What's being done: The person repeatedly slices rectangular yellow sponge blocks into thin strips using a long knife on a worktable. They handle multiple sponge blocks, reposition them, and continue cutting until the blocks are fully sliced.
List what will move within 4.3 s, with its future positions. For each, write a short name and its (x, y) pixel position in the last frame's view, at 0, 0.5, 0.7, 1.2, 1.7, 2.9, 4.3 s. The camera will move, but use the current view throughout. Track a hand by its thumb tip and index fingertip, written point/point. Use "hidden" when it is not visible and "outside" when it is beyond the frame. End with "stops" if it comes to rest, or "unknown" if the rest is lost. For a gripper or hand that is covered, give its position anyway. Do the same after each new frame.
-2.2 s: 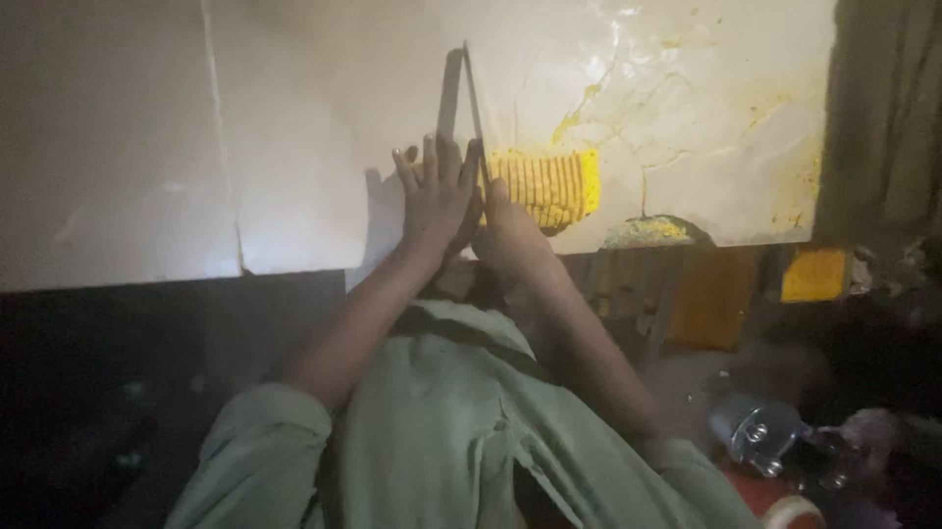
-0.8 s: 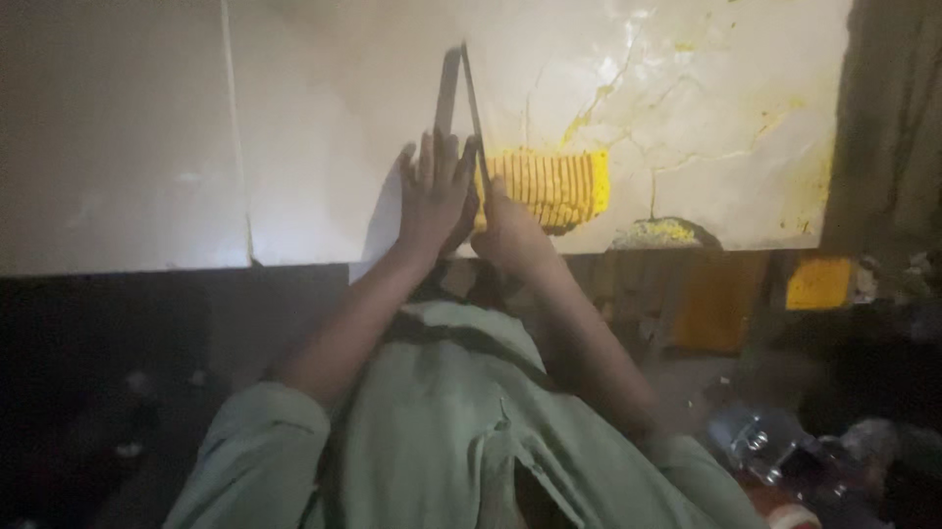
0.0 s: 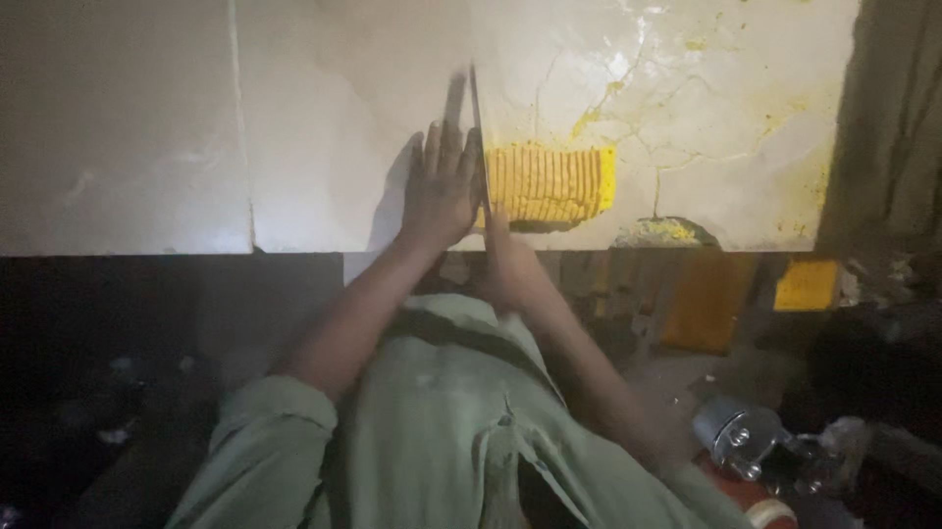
long knife with wooden handle: (483, 169) (478, 159) (471, 156) (475, 177) (479, 259) (453, 166) (441, 155)
left hand: (478, 179)/(470, 128) (468, 171)/(462, 121) (466, 168)/(456, 127) (465, 170)/(460, 118) (461, 184)/(456, 133) (447, 180)/(440, 126) (424, 173)/(412, 127)
right hand: (493, 268)/(506, 225) (469, 241)/(492, 201) (459, 234)/(483, 202) (462, 262)/(483, 226) (475, 317)/(482, 282) (453, 267)/(469, 224) (426, 248)/(455, 208)

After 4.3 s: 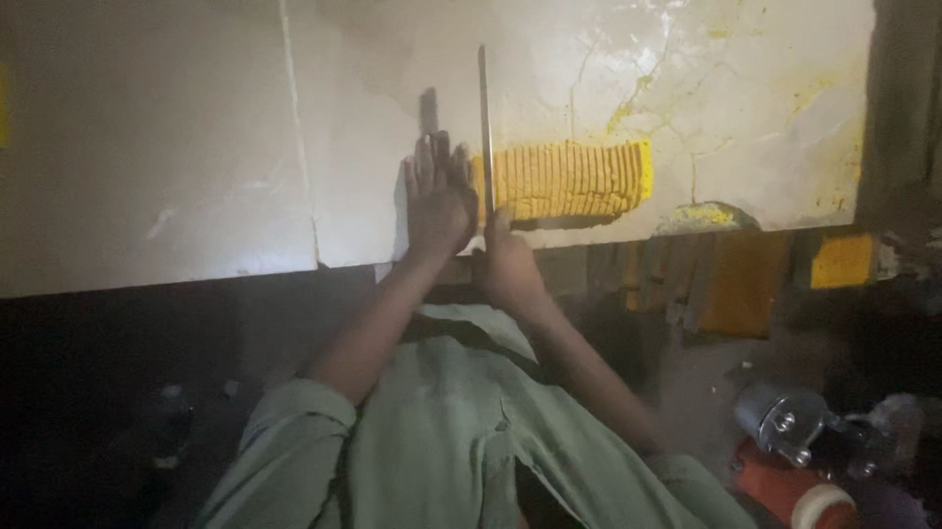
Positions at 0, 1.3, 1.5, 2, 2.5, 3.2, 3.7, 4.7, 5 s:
long knife with wooden handle: (489, 162) (663, 188) (659, 134) (615, 129) outside (623, 72) (611, 142) (778, 90) (770, 82)
sliced yellow sponge block: (556, 182) (558, 181) (558, 181) (535, 184) outside outside hidden hidden hidden
yellow sponge end piece: hidden (324, 136) (409, 60) outside outside outside outside hidden hidden
left hand: (470, 181)/(456, 139) (389, 143)/(352, 104) (451, 84)/(415, 32) (498, 233)/(483, 171) (160, 33)/outside (333, 116)/(298, 66) (452, 167)/(419, 137) (534, 182)/(521, 134) (637, 214)/(648, 165)
right hand: (480, 252)/(504, 211) (635, 254)/(653, 232) (646, 201)/(654, 185) (611, 202)/(618, 189) (311, 5)/outside (621, 136)/(624, 134) (673, 158)/(662, 141) (806, 128)/(838, 115) (829, 261)/(848, 263)

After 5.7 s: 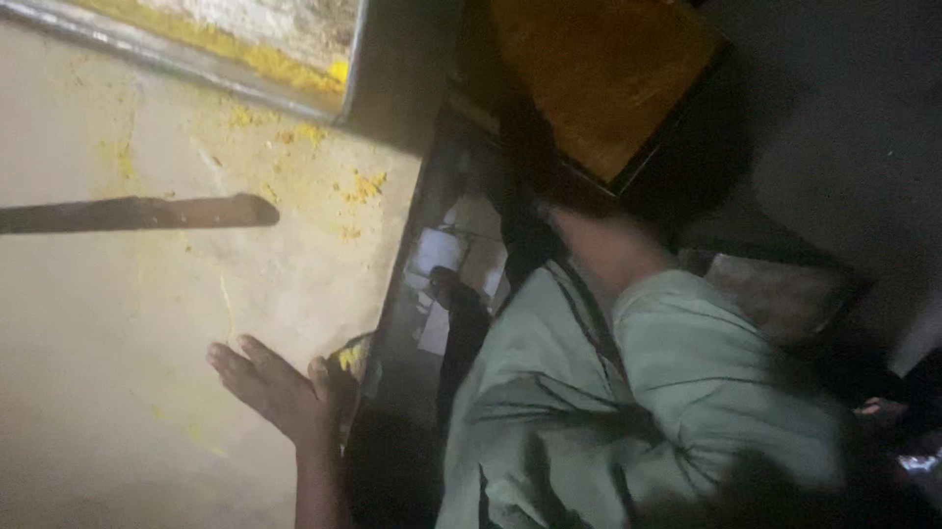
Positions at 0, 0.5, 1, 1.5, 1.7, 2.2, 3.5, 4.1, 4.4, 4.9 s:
rectangular metal baking tray: hidden (644, 370) outside (147, 517) (159, 510) (164, 500) (172, 469) outside (162, 522) (189, 459)
large yellow sponge slab: hidden hidden outside (147, 517) (160, 508) (168, 501) (172, 469) (145, 525) (160, 521) (191, 460)
black-handled knife: hidden hidden hidden hidden hidden outside outside (136, 357) (265, 421) outside
left hand: (314, 355)/(239, 336) (408, 427)/(347, 378) outside outside (282, 503)/(268, 495) (214, 526)/(211, 525) (149, 506)/(129, 509) (131, 517)/(97, 518) outside/(120, 527) (217, 523)/(189, 528)
right hand: (479, 135)/(493, 123) (591, 352)/(641, 340) outside (218, 463)/(222, 452) (95, 225)/(46, 192) (91, 205)/(121, 170) outside (171, 397)/(99, 353) (303, 523)/(237, 407) outside

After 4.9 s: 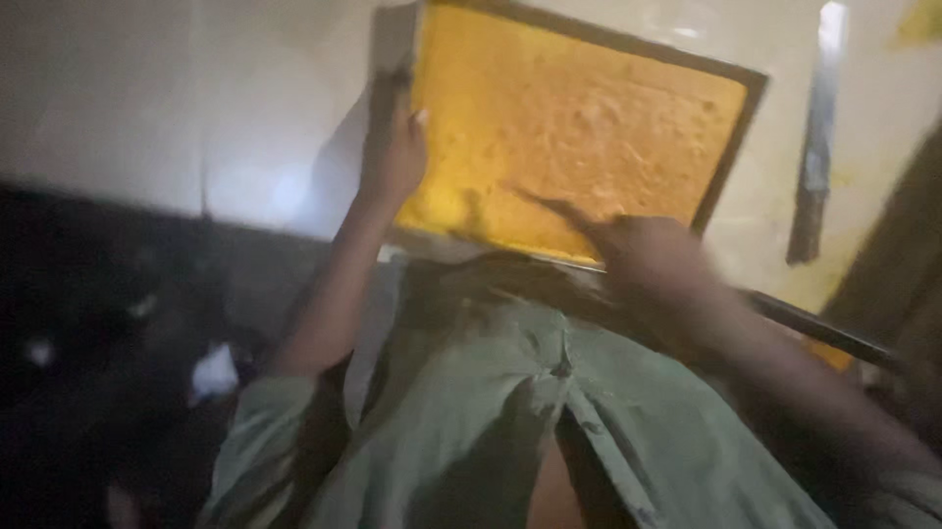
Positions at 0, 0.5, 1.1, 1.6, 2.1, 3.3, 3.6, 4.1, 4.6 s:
rectangular metal baking tray: (571, 135) (572, 166) (566, 153) (557, 147) (556, 158) (524, 149) (506, 114) (517, 113) outside
large yellow sponge slab: (568, 135) (576, 173) (561, 161) (547, 138) (550, 148) hidden hidden hidden (530, 102)
black-handled knife: (589, 226) (464, 248) (603, 233) (444, 104) (476, 250) (865, 219) stops
left hand: (421, 117)/(398, 71) (409, 113)/(401, 114) (416, 139)/(387, 103) (442, 19)/(427, 31) (448, 23)/(427, 28) (301, 144)/(270, 105) (288, 112)/(287, 72) (345, 49)/(370, 58) outside
right hand: (573, 273)/(559, 195) (488, 289)/(482, 267) (601, 291)/(584, 216) (422, 146)/(430, 72) (475, 277)/(484, 235) (700, 216)/(722, 183) (642, 203)/(649, 191) (684, 165)/(672, 151) (783, 172)/(816, 101)

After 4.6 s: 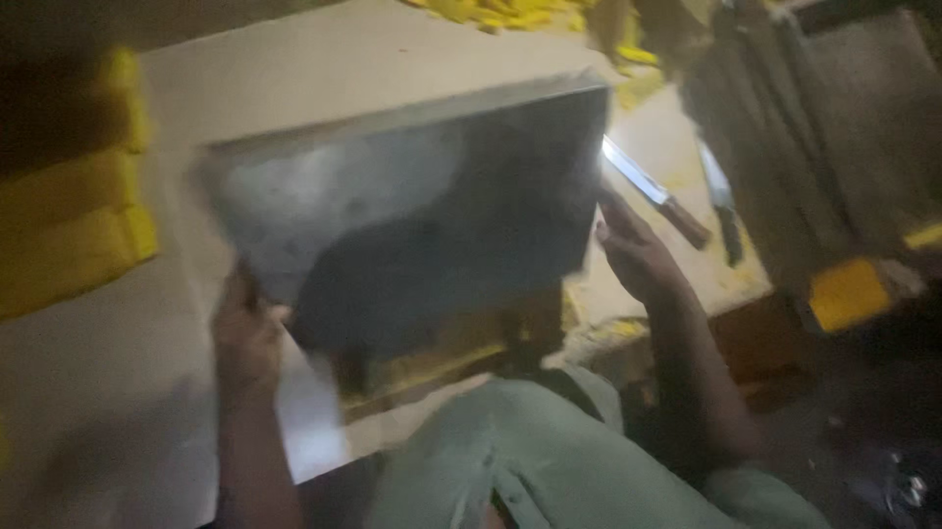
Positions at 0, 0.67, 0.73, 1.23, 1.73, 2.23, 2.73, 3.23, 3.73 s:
rectangular metal baking tray: (412, 220) (909, 90) (916, 78) hidden hidden hidden hidden hidden hidden
printed paper baking liner: (449, 350) (449, 350) (449, 350) (449, 350) (444, 282) (445, 283) (445, 285) (448, 281) (468, 283)
left hand: (256, 284)/(255, 250) (650, 215)/(638, 168) (644, 240)/(632, 196) (459, 326)/(449, 316) (318, 264)/(312, 252) (360, 302)/(357, 282) (529, 348)/(523, 337) (347, 331)/(333, 303) (462, 348)/(435, 315)
right hand: (600, 223)/(591, 181) outside outside unknown

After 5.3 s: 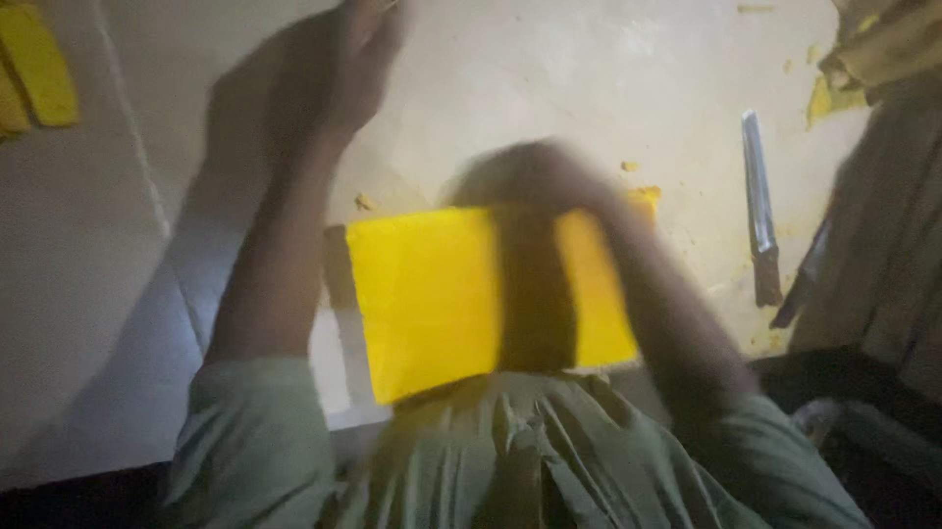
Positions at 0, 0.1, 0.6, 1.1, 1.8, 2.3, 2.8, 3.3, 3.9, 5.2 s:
long knife with wooden handle: (760, 209) (760, 209) (760, 209) (760, 209) (760, 209) (760, 209) (760, 209) (760, 209) (760, 209) (504, 231)
large yellow sponge slab: (497, 298) (497, 298) (497, 298) (497, 298) (562, 181) (482, 72) (482, 72) (517, 64) (471, 235) (487, 222)
right hand: (505, 189)/(498, 152) (638, 165)/(654, 130) (668, 254)/(674, 249) (660, 289)/(662, 265) (701, 253)/(674, 249) (631, 365)/(620, 350) (640, 241)/(672, 198) outside (638, 208)/(668, 168) (483, 279)/(513, 247)

